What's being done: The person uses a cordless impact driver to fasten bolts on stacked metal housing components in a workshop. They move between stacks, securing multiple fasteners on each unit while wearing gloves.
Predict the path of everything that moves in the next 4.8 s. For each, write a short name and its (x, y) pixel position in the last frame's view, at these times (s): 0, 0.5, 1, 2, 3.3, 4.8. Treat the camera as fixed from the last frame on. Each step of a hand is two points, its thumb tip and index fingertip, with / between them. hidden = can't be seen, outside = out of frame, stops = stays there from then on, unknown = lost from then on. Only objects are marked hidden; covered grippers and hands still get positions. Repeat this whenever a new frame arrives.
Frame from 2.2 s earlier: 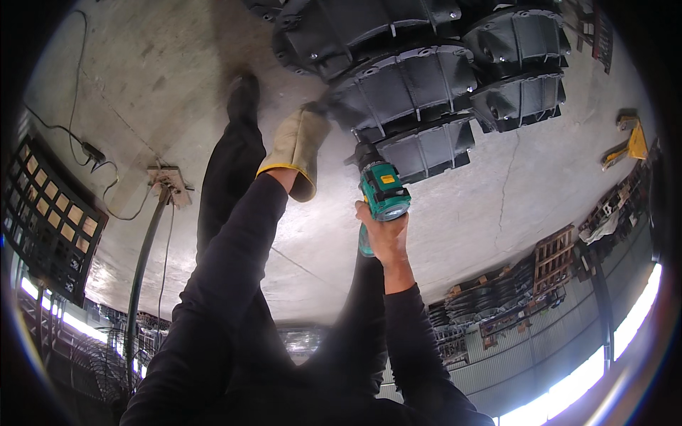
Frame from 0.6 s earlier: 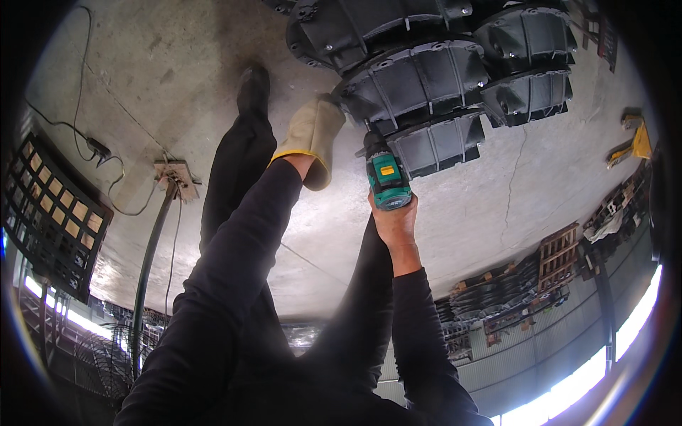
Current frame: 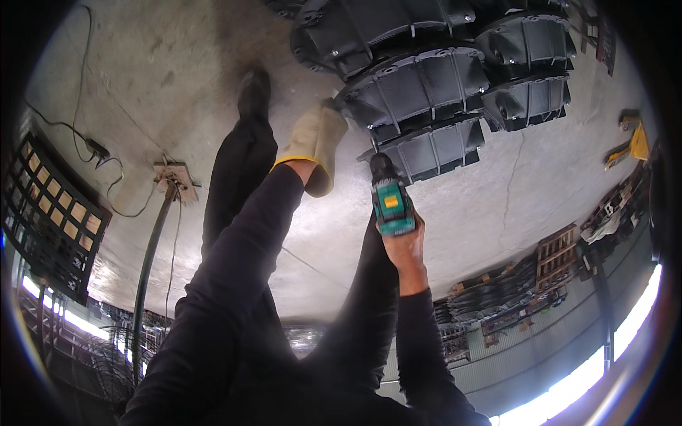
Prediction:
green cordless impact driver: (391, 204) (384, 141) (383, 121) (400, 122) (506, 106) (519, 77)
left hand: (331, 120)/(331, 115) (306, 80)/(315, 74) (318, 74)/(317, 71) (327, 71)/(328, 69) (321, 93)/(326, 88) (320, 86)/(321, 82)
right hand: (376, 213)/(388, 198) (360, 165)/(365, 159) (356, 144)/(363, 143) (379, 139)/(386, 142) (473, 108)/(479, 95) (494, 89)/(494, 84)

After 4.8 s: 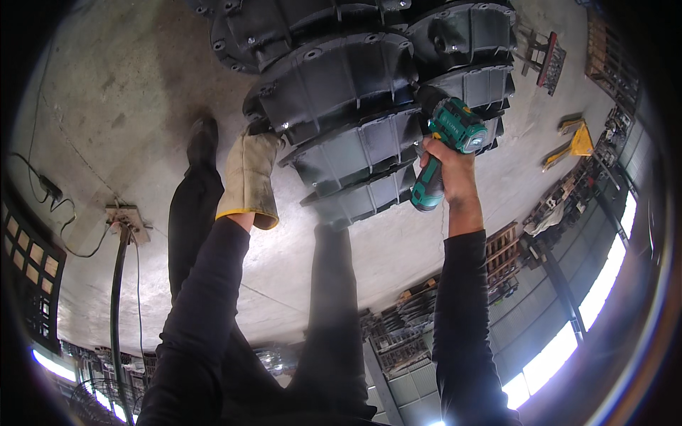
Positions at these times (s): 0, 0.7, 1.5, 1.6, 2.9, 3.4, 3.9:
green cordless impact driver: (452, 130) (450, 130) (466, 60) (466, 57) (466, 48) stops
left hand: (265, 138)/(266, 133) (278, 132)/(282, 131) (283, 143)/(281, 142) (282, 144)/(281, 142) (278, 148)/(282, 147) (277, 148)/(283, 143) (278, 135)/(287, 132)
right hand: (427, 143)/(427, 136) (432, 146)/(429, 129) (438, 74)/(438, 62) (434, 65)/(434, 56) (438, 64)/(440, 58) (437, 62)/(439, 58) (442, 61)/(437, 53)

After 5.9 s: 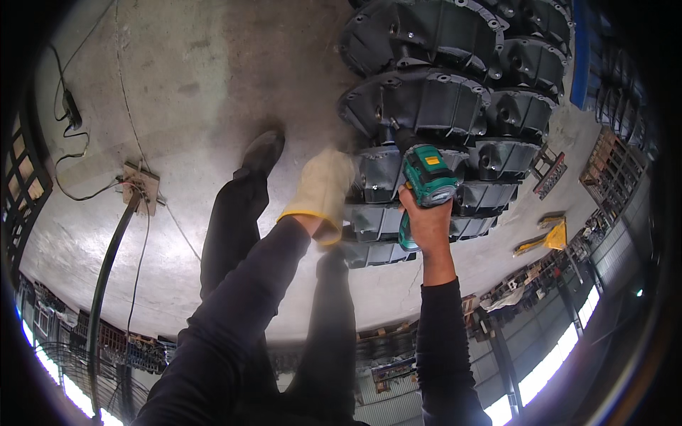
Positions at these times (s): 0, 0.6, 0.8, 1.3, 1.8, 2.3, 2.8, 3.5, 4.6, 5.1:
green cordless impact driver: (426, 176) (424, 177) (424, 172) (420, 205) (488, 195) (491, 116) (493, 125) (506, 137) (437, 148) (423, 127)
left hand: (338, 152)/(331, 150) (342, 157)/(343, 158) (343, 163)/(338, 162) (270, 175)/(269, 164) (204, 162)/(198, 147) (146, 151)/(148, 135) (206, 11)/(219, 15) (318, 53)/(324, 43) (330, 22)/(337, 20) (324, 29)/(335, 30)
right hand: (400, 190)/(406, 187) (399, 190)/(403, 188) (399, 188)/(402, 187) (399, 222)/(401, 216) (469, 188)/(470, 182) (474, 107)/(473, 107) (475, 117)/(477, 118) (487, 133)/(487, 136) (412, 152)/(413, 138) (393, 129)/(391, 122)

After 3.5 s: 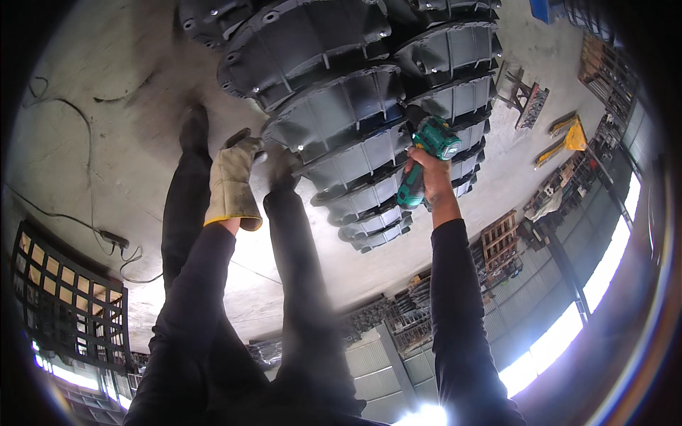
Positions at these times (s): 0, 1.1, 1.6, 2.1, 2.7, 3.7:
green cordless impact driver: (432, 143) (357, 200) (342, 191) (341, 190) (343, 189) (329, 154)
left hand: (258, 153)/(257, 141) (249, 137)/(253, 126) (249, 143)/(256, 136) (251, 140)/(259, 130) (266, 153)/(257, 144) (254, 146)/(258, 138)
right hand: (409, 149)/(413, 148) (337, 217)/(340, 198) (320, 207)/(321, 195) (320, 202)/(323, 202) (324, 201)/(327, 204) (305, 182)/(308, 166)

